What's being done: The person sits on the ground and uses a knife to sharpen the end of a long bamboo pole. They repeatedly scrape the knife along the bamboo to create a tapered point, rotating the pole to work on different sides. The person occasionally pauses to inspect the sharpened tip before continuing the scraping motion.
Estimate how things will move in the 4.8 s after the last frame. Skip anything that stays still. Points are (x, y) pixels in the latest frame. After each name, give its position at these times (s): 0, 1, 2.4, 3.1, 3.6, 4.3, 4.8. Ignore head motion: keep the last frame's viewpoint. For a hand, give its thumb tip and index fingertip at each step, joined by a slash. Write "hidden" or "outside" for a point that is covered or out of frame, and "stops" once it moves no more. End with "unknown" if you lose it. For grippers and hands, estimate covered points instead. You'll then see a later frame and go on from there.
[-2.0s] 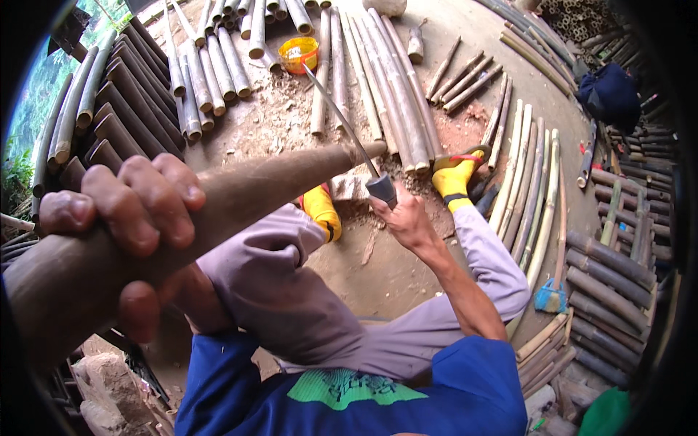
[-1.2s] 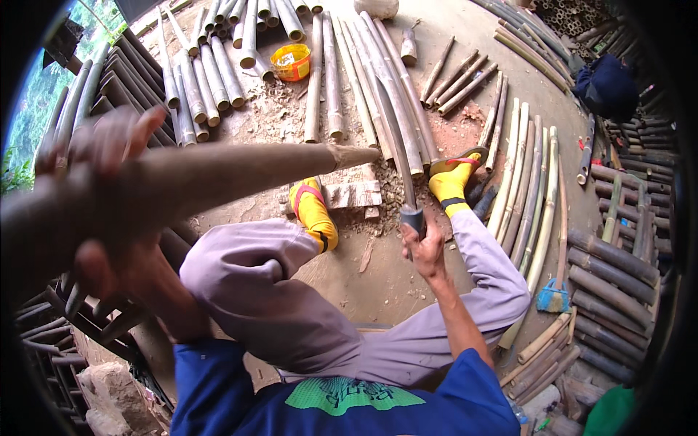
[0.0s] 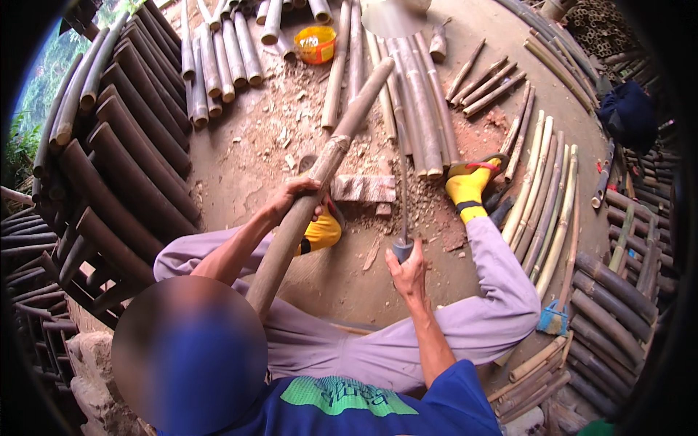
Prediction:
brown bamboo pole with scraped node: (324, 172) (314, 241) (313, 232) stops
long knife with dark handle: (404, 202) (291, 236) (299, 233) (335, 197) (324, 224) (300, 236) (328, 211)
left hand: (315, 186)/(322, 193) (279, 272)/(305, 294) (284, 261)/(308, 280) (287, 261)/(311, 277) (289, 261)/(313, 277) (286, 256)/(313, 271) (287, 258)/(310, 272)
right hand: (388, 251)/(401, 243) (334, 280)/(337, 264) (342, 261)/(350, 249) (344, 249)/(354, 239) (340, 258)/(351, 249) (338, 256)/(346, 247) (339, 253)/(347, 244)

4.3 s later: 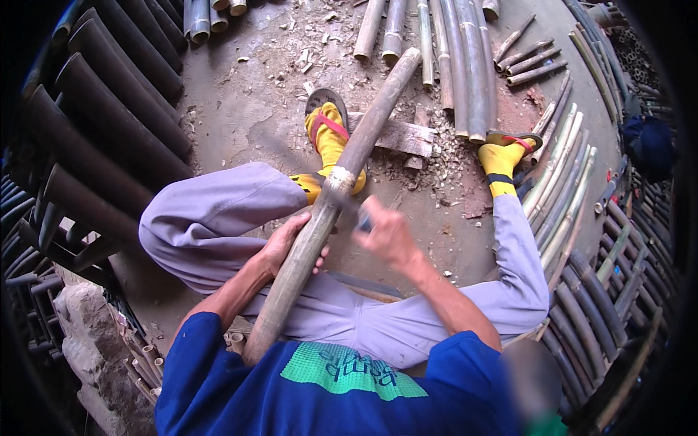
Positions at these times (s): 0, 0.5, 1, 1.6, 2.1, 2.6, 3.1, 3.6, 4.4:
brown bamboo pole with scraped node: (339, 182) (341, 181) (339, 182) (342, 179) (340, 178) (340, 177) (340, 176) (341, 172) (361, 152)
long knife with dark handle: (322, 183) (359, 157) (334, 152) (354, 152) (367, 142) (340, 177) (295, 208) (338, 168) (413, 146)
left hand: (305, 208)/(334, 227) (306, 211)/(329, 226) (305, 206)/(329, 224) (307, 210)/(327, 225) (307, 208)/(328, 224) (303, 204)/(330, 227) (302, 206)/(328, 228) (301, 202)/(330, 231) (326, 201)/(335, 212)
right hand: (364, 212)/(376, 204) (366, 209)/(376, 200) (364, 209)/(375, 199) (374, 201)/(384, 192) (372, 199)/(384, 189) (370, 201)/(379, 194) (362, 206)/(371, 199) (368, 199)/(377, 193) (403, 196)/(419, 192)

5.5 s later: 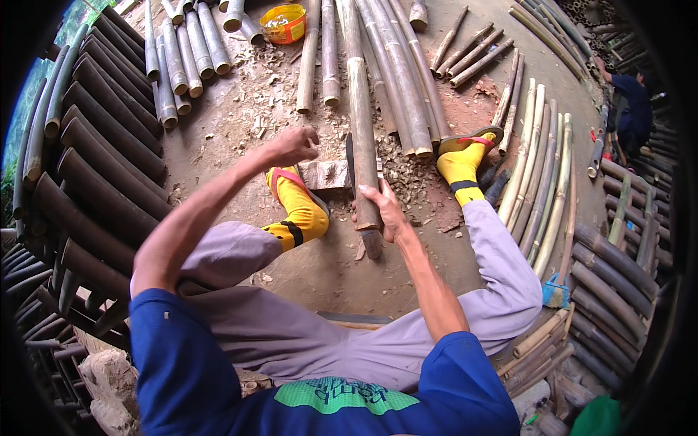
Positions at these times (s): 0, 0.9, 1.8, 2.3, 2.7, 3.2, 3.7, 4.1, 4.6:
brown bamboo pole with scraped node: (360, 93) (372, 63) stops
dark brown bamboo pole: (537, 172) (537, 172) (537, 172) (528, 204) (527, 204) (522, 193) (571, 215) (490, 80) (233, 125)
left hand: (316, 153)/(314, 144) (301, 173)/(305, 163) (325, 178)/(331, 172) (324, 180)/(330, 175) (324, 180)/(331, 175) (332, 175)/(333, 169) (393, 107)/(390, 98) outside (218, 90)/(232, 93)
right hand: (361, 192)/(367, 185) (533, 200)/(536, 189) (498, 286)/(517, 279) (479, 284)/(502, 274) (488, 282)/(489, 272) (462, 263)/(466, 262) (525, 287)/(547, 279) (506, 252)/(532, 221) (385, 246)/(403, 228)

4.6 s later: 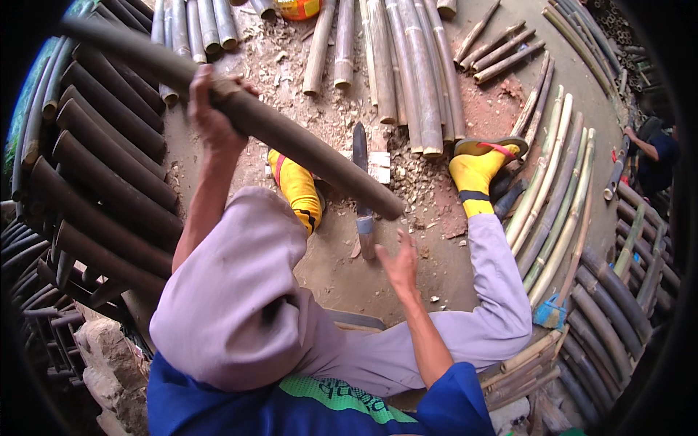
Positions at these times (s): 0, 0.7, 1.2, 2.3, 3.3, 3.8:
long knife with dark handle: (362, 187) (388, 178) (385, 146) (391, 140) (376, 152) (376, 154)
dark brown bamboo pole: (234, 104) (202, 150) (210, 146) (211, 139) (215, 150) (205, 137)
left hand: (207, 72)/(225, 74) (171, 119)/(185, 106) (186, 108)/(202, 93) (195, 96)/(208, 82) (177, 127)/(203, 79) (188, 91)/(195, 69)
right hand: (385, 246)/(406, 229) (383, 230)/(398, 220) (375, 203)/(391, 196) (377, 193)/(390, 193) (376, 195)/(385, 198) (378, 195)/(388, 200)

